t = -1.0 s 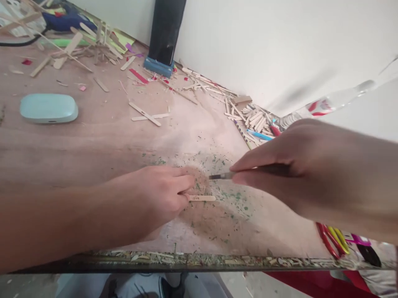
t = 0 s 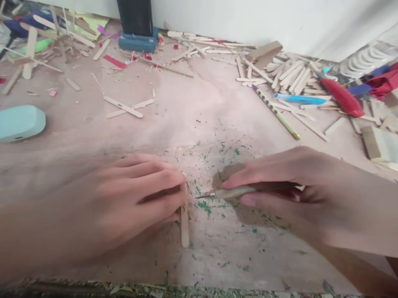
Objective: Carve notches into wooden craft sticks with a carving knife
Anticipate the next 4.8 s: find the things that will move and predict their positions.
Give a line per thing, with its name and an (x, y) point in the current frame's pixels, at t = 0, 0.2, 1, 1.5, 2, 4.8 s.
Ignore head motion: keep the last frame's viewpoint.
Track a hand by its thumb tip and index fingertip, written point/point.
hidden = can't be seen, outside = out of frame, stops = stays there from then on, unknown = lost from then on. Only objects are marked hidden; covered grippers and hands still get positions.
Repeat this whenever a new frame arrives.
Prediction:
carving knife: (239, 191) (234, 198) (221, 196) (220, 195) hidden (224, 188)
notched wooden craft stick: (184, 211) (186, 208) (179, 204) (177, 201) (178, 200) (180, 198)
left hand: (170, 203)/(184, 201) (183, 225)/(187, 187) (187, 223)/(192, 175) (185, 219)/(190, 168) (183, 222)/(190, 173) (182, 221)/(189, 173)
right hand: (236, 193)/(220, 200) (228, 196)/(214, 204) (228, 195)/(203, 195) (226, 194)/(206, 194) unknown

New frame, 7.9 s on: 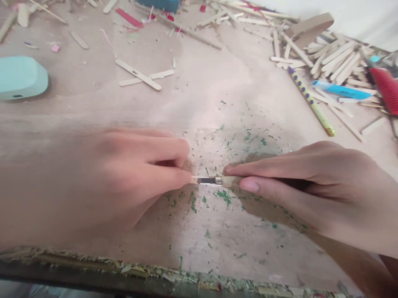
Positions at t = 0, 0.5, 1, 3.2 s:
notched wooden craft stick: hidden (199, 181) (203, 189) (201, 189)

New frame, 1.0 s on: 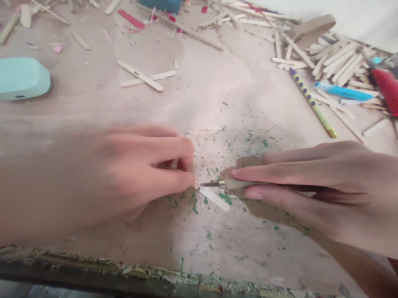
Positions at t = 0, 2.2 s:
left hand: (163, 162)/(176, 189) (170, 172)/(163, 198)
right hand: (244, 186)/(223, 186) (242, 192)/(223, 197)

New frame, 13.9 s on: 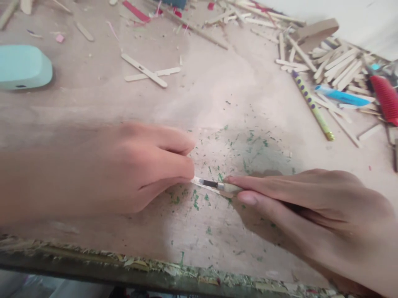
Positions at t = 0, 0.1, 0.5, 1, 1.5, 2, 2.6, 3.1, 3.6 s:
carving knife: (237, 190) (237, 190) (236, 189) (242, 190) (237, 190) (236, 190) (234, 189) (227, 190) (241, 188)
left hand: (178, 162)/(171, 186) (178, 162)/(171, 186) (183, 162)/(169, 189) (185, 156)/(168, 190) (179, 156)/(169, 189) (186, 160)/(170, 190) (186, 164)/(179, 187) (188, 161)/(178, 188) (190, 159)/(174, 190)
right hand: (234, 206)/(219, 190) (229, 219)/(218, 194) (232, 209)/(219, 192) (247, 193)/(229, 185) (240, 190)/(220, 188) (238, 197)/(220, 186) (234, 193)/(216, 185) (228, 196)/(211, 192) (237, 189)/(219, 185)

